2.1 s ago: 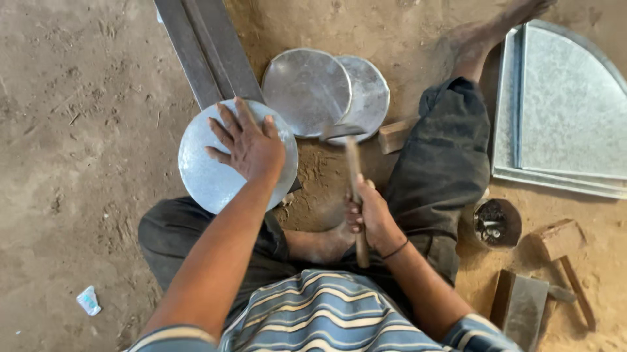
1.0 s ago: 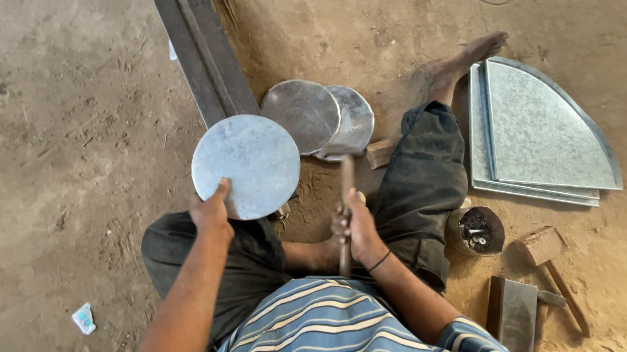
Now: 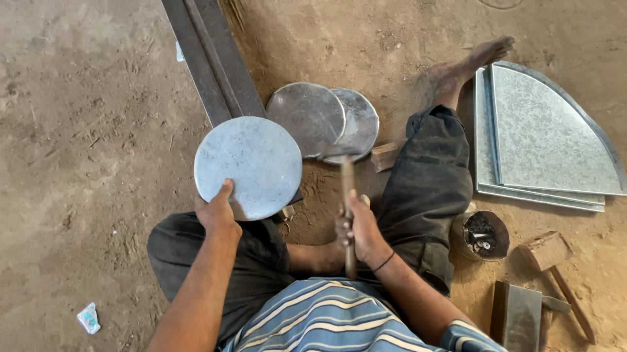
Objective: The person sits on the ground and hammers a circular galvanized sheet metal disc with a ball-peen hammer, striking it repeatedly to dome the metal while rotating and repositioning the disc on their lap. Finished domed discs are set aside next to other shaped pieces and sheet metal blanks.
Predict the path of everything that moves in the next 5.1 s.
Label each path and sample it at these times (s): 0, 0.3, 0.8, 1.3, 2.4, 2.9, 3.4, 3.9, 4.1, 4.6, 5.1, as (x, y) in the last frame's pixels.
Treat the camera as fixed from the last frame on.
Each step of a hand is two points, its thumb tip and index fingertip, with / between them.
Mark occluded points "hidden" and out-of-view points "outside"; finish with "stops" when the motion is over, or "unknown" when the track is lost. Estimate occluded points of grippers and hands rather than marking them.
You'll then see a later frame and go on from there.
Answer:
wooden-handled metal hammer: (349, 205) (332, 207) (342, 204) (335, 208) (358, 203) (346, 211) (344, 212) (343, 210) (355, 206) (357, 199) (342, 215)
left hand: (227, 177)/(206, 174) (221, 159)/(203, 155) (225, 172)/(209, 171) (223, 157)/(208, 152) (217, 157)/(188, 158) (231, 167)/(216, 166) (234, 173)/(219, 170) (232, 152)/(209, 148) (229, 160)/(213, 159) (229, 164)/(213, 160) (228, 165)/(210, 167)
right hand: (351, 193)/(341, 212) (336, 197)/(327, 219) (351, 194)/(341, 213) (339, 194)/(330, 217) (363, 194)/(348, 213) (352, 197)/(339, 221) (359, 200)/(346, 221) (347, 191)/(337, 215) (363, 191)/(350, 211) (357, 184)/(348, 206) (345, 201)/(341, 225)

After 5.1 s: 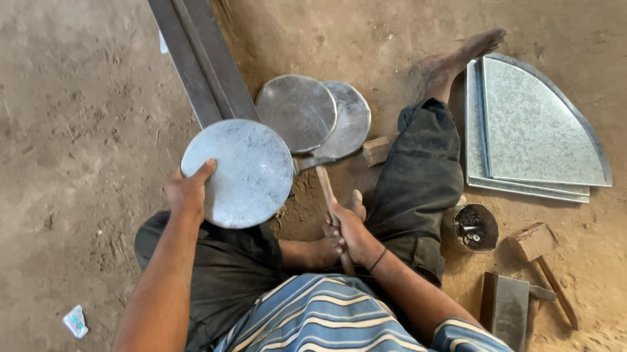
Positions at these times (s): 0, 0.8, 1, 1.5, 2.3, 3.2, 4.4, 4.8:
light blue galvanized metal disc: (237, 174) (250, 171) (252, 171) (249, 175) (248, 172) stops
wooden-handled metal hammer: (333, 210) (367, 196) (344, 208) (358, 198) (341, 212) (370, 193) (346, 207) (341, 207)
left hand: (216, 161)/(198, 162) (215, 166)/(189, 172) (227, 152)/(203, 143) (222, 163)/(212, 164) (219, 168)/(210, 168) (212, 162)/(183, 167) (223, 174)/(209, 172) (223, 150)/(198, 152)
right hand: (336, 196)/(332, 220) (376, 181)/(359, 202) (355, 188)/(344, 212) (362, 189)/(346, 210) (347, 200)/(338, 225) (378, 181)/(358, 201) (354, 191)/(341, 217) (346, 191)/(337, 215)

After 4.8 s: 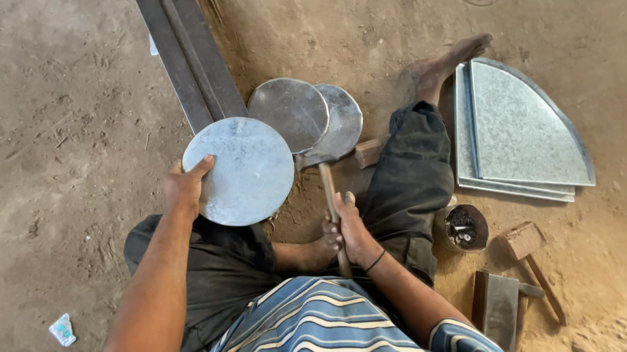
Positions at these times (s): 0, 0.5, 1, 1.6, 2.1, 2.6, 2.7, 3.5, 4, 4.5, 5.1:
light blue galvanized metal disc: (238, 171) (242, 173) (240, 170) (243, 164) (234, 166) (100, 195) stops
shiny dark galvanized metal disc: (288, 116) (288, 116) (288, 116) (288, 116) (288, 116) (286, 104) (274, 92) (228, 184) (235, 183) (233, 183) (228, 183)
wooden-handled metal hammer: (333, 209) (343, 207) (342, 207) (322, 216) (333, 224) (333, 224) (333, 224) (320, 223) (342, 175) (312, 137) (333, 156)
left hand: (214, 154)/(188, 156) (213, 167)/(200, 166) (213, 169)/(200, 167) (218, 187)/(216, 187) (177, 170)/(178, 168) (62, 208)/(44, 214) (110, 187)/(117, 180) (194, 174)/(187, 168) (206, 175)/(194, 178) (198, 174)/(189, 182) (190, 173)/(186, 180)
right hand: (338, 194)/(329, 218) (353, 195)/(340, 218) (345, 198)/(330, 221) (320, 206)/(319, 227) (319, 141)/(322, 139) (298, 92)/(302, 99) (284, 104)/(294, 107) (306, 223)/(306, 228) (351, 207)/(335, 222) (321, 156)/(316, 182) (331, 191)/(322, 202)

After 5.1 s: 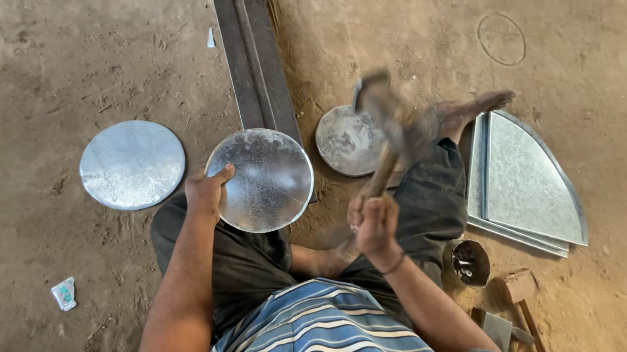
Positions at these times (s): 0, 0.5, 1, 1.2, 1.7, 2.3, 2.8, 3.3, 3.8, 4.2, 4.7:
wooden-handled metal hammer: (382, 171) (340, 193) (347, 194) (416, 206) (337, 223) (380, 200) (336, 192) (339, 169) (359, 158) (327, 152) (351, 148)
left hand: (233, 163)/(225, 168) (228, 160)/(222, 160) (221, 159)/(212, 162) (221, 162)/(215, 162) (224, 155)/(219, 158) (240, 155)/(232, 158) (247, 147)/(228, 133) (257, 145)/(238, 114) (261, 141)/(236, 110) stops
right hand: (378, 202)/(363, 212) (346, 203)/(340, 206) (356, 214)/(351, 234) (405, 241)/(381, 234) (347, 247)/(350, 265) (379, 217)/(368, 231) (340, 205)/(344, 227) (348, 195)/(345, 212) (363, 169)/(355, 186) (334, 163)/(333, 174) (354, 168)/(352, 190)

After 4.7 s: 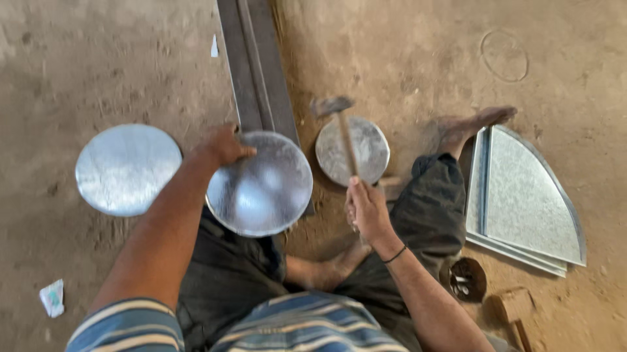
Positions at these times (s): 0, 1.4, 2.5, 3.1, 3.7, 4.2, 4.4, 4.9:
shiny dark galvanized metal disc: (259, 184) (252, 172) (248, 194) (248, 193) (251, 195) (253, 195) stops
wooden-handled metal hammer: (351, 163) (336, 247) (367, 211) (362, 226) (362, 205) (372, 204) (337, 199) (342, 175)
left hand: (262, 155)/(235, 122) (228, 155)/(169, 127) (262, 243)/(291, 214) (264, 241)/(290, 218) (262, 246)/(290, 225) (260, 248)/(289, 231) stops
right hand: (353, 183)/(350, 205) (342, 263)/(347, 274) (373, 253)/(364, 258) (362, 245)/(351, 254) (362, 229)/(354, 248) (372, 230)/(357, 242) (342, 217)/(343, 234) (350, 204)/(346, 225)

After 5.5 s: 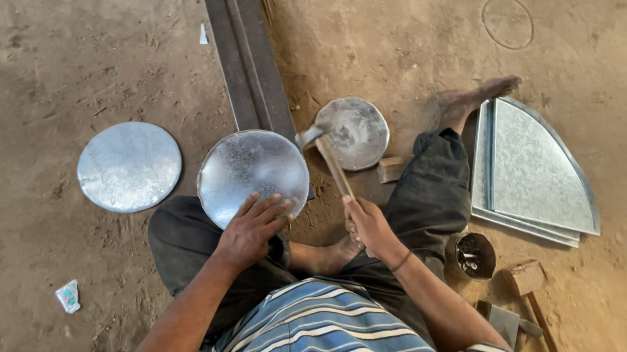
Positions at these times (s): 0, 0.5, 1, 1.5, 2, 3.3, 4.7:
wooden-handled metal hammer: (343, 186) (361, 205) (344, 219) (340, 206) (380, 196) (331, 188) (349, 147)
left hand: (265, 235)/(290, 217) (261, 235)/(287, 216) (274, 233)/(289, 209) (268, 246)/(295, 208) (286, 220)/(296, 189) (267, 225)/(294, 199) (251, 229)/(291, 211)
right hand: (347, 201)/(349, 220) (365, 230)/(362, 249) (352, 240)/(352, 257) (347, 230)/(350, 247) (371, 216)/(360, 231) (337, 207)/(345, 224) (348, 168)/(344, 182)

